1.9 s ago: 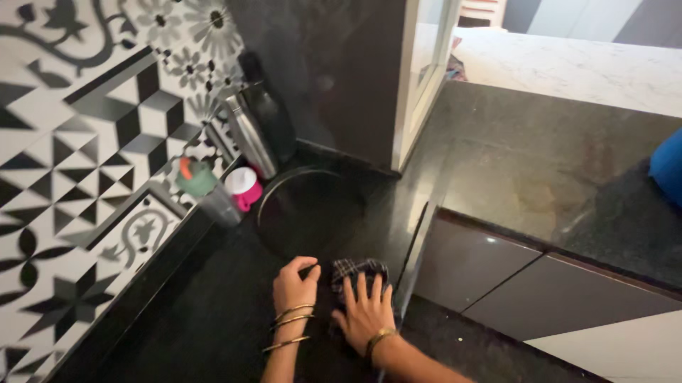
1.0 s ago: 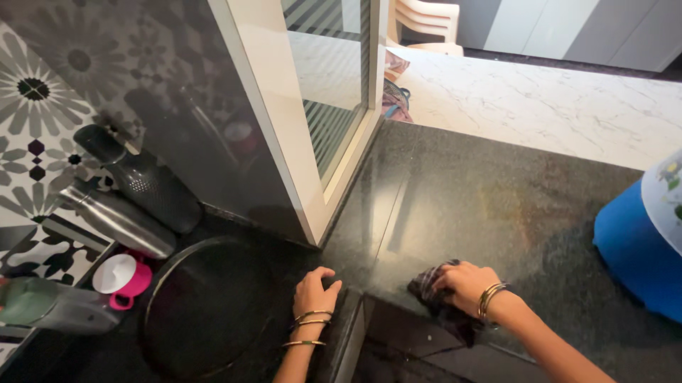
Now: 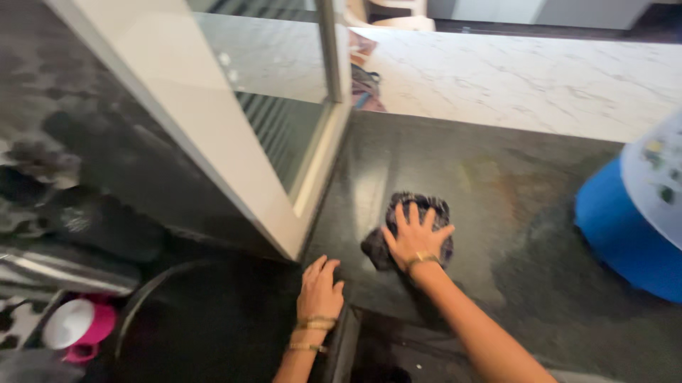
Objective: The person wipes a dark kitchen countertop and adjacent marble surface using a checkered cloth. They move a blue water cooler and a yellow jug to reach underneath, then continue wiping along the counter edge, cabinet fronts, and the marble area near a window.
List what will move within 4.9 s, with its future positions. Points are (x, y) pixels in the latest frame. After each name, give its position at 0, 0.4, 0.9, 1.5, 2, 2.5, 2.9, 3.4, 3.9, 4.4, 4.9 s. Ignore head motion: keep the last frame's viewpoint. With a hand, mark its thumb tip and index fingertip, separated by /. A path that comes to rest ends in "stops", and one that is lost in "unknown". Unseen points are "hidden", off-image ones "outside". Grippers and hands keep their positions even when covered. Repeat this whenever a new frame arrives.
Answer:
dark checkered cloth: (410, 232) (601, 364) (489, 300) (384, 239) (386, 163) (446, 158) (540, 220) (636, 378) (598, 354) (377, 248) (477, 181)
left hand: (341, 284)/(337, 262) (366, 293)/(356, 239) (362, 292)/(347, 234) (313, 279)/(311, 238) (355, 249)/(335, 194) (341, 226)/(332, 195) (342, 215)/(338, 206) (353, 243)/(341, 197) (354, 239)/(345, 202) (332, 255)/(331, 219) (356, 266)/(337, 204)
right hand: (386, 231)/(401, 206) (585, 363)/(595, 344) (489, 267)/(500, 267) (329, 247)/(326, 222) (346, 150)/(354, 129) (415, 126)/(437, 113) (509, 186)/(541, 174) (628, 369)/(658, 342) (610, 337)/(625, 320) (327, 262)/(333, 225) (452, 168)/(490, 152)

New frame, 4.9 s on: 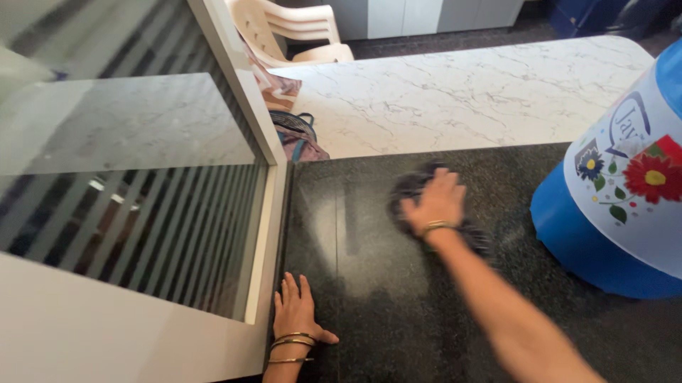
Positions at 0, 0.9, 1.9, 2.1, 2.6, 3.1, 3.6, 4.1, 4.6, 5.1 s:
dark checkered cloth: (435, 211) (459, 261) (508, 335) (379, 317) outside (430, 346) (351, 202) (485, 185) (548, 291) outside
left hand: (337, 343)/(299, 274) (333, 341)/(298, 272) (283, 380)/(278, 342) (287, 380)/(287, 343) (356, 363)/(351, 328) (371, 317)/(341, 269) (339, 235)/(304, 232) (367, 257)/(310, 230) (352, 256)/(307, 225) (426, 294)/(402, 247)
right hand: (408, 202)/(439, 178) (418, 265)/(422, 240) (452, 280)/(478, 260) (339, 323)/(326, 290) (563, 354)/(574, 322) (382, 362)/(366, 327) (309, 217)/(307, 192) (461, 160)/(492, 146) (505, 282)/(515, 256) (668, 331)/outside

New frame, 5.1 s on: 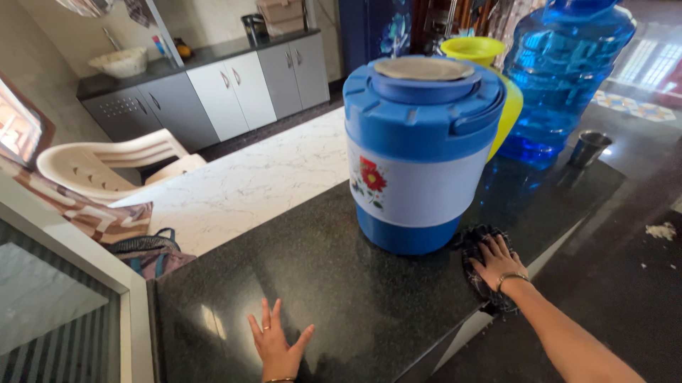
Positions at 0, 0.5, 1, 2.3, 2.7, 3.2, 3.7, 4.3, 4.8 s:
dark checkered cloth: (490, 266) (504, 252) (504, 252) (494, 266) (491, 270) (484, 271) (415, 204) (394, 192) (456, 215)
blue and white water cooler with steel plate lid: (418, 157) (419, 153) (394, 171) (323, 205) (331, 198) stops
left hand: (312, 329)/(278, 301) (381, 224)/(351, 211) (302, 212)/(318, 205) (285, 295)/(292, 295) (318, 320)/(317, 313) (418, 297)/(380, 320) (456, 252)/(425, 241) (426, 220)/(402, 219) (460, 258)/(446, 247)
right hand: (473, 260)/(481, 241) (478, 144)/(457, 150) (450, 215)/(457, 200) (473, 291)/(452, 265) (473, 279)/(449, 262) (450, 272)/(438, 248) (380, 218)/(365, 207) (367, 182)/(376, 163) (441, 206)/(447, 185)

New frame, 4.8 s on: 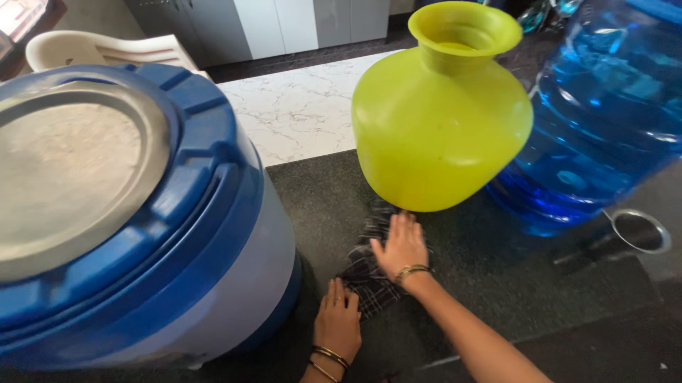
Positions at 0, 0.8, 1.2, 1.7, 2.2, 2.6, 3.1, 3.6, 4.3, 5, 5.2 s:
dark checkered cloth: (382, 261) (347, 345) (497, 331) (398, 290) (493, 279) (522, 315) (542, 284) (594, 302) (536, 340) (513, 277) (487, 269)
steel tumbler: (629, 235) (629, 235) (629, 235) (629, 235) (629, 235) (629, 235) (623, 241) (656, 227) (619, 240) (629, 241) (629, 241)
left hand: (358, 315)/(350, 294) (318, 346)/(315, 332) (335, 357)/(335, 339) (367, 313)/(367, 288) (430, 301)/(432, 284) (540, 278)/(546, 248) (616, 257)/(646, 232) (656, 243)/outside (610, 258)/(642, 227) (411, 267)/(407, 254) (374, 281)/(368, 267)
right hand: (374, 239)/(399, 214) (324, 358)/(316, 324) (485, 301)/(516, 284) (368, 260)/(365, 232) (477, 233)/(490, 211) (485, 286)/(500, 270) (506, 251)/(530, 233) (585, 251)/(615, 242) (549, 312)/(565, 340) (456, 255)/(485, 217) (433, 234)/(457, 207)

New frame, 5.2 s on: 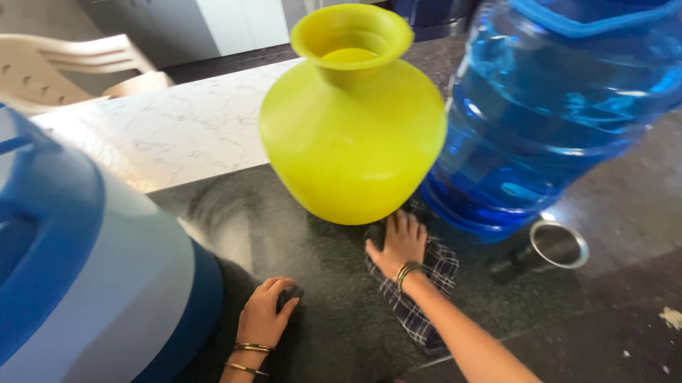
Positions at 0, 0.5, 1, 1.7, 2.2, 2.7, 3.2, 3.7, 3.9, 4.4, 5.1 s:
dark checkered cloth: (416, 279) (386, 297) (304, 259) (410, 342) (459, 338) outside (432, 372) (431, 362) (468, 347) outside outside
left hand: (295, 298)/(291, 283) (261, 311)/(255, 296) (249, 372)/(239, 354) (298, 352)/(299, 340) outside outside outside outside outside outside (321, 361)/(319, 358)
right hand: (367, 242)/(393, 213) (346, 316)/(332, 270) (260, 272)/(257, 232) (378, 380)/(374, 333) (437, 351)/(453, 320) outside (406, 369)/(393, 347) (419, 370)/(414, 353) (461, 348)/(457, 334) outside/(464, 375) (456, 381)/outside

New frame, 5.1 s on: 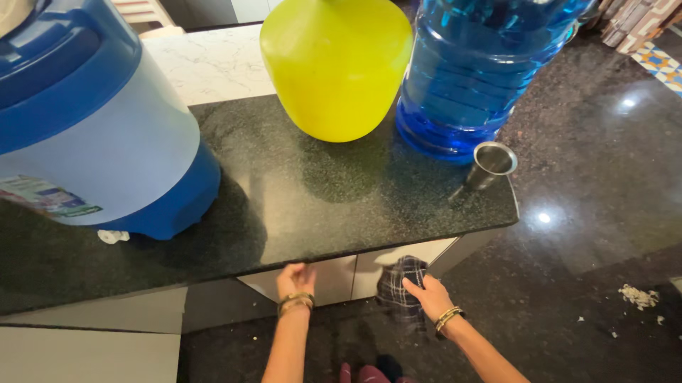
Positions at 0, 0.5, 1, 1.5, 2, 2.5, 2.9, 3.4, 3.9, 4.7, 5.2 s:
dark checkered cloth: (403, 287) (384, 308) (330, 303) (351, 312) (413, 303) (393, 266) (424, 267) (305, 336) (217, 293) (195, 326) (247, 295)
white cabinet door: (309, 282) (310, 288) (303, 304) (308, 305) (313, 289) (309, 287) (312, 285) (328, 281) stops
left hand: (297, 267)/(297, 265) (280, 267)/(287, 269) (256, 287)/(293, 277) (257, 283)/(297, 284) (298, 277)/(293, 268) (291, 281)/(282, 268) (301, 286)/(286, 264) (234, 341)/(222, 320) outside/(87, 382) (77, 341)/(54, 291) (34, 340)/(14, 286)
right hand: (407, 281)/(411, 289) (388, 291)/(391, 290) (305, 320)/(280, 297) (361, 337)/(329, 318) (418, 272)/(422, 256) (403, 273)/(391, 252) (414, 265)/(415, 238) (299, 311)/(301, 296) (205, 295)/(221, 275) (166, 319)/(167, 281) (242, 304)/(248, 271)

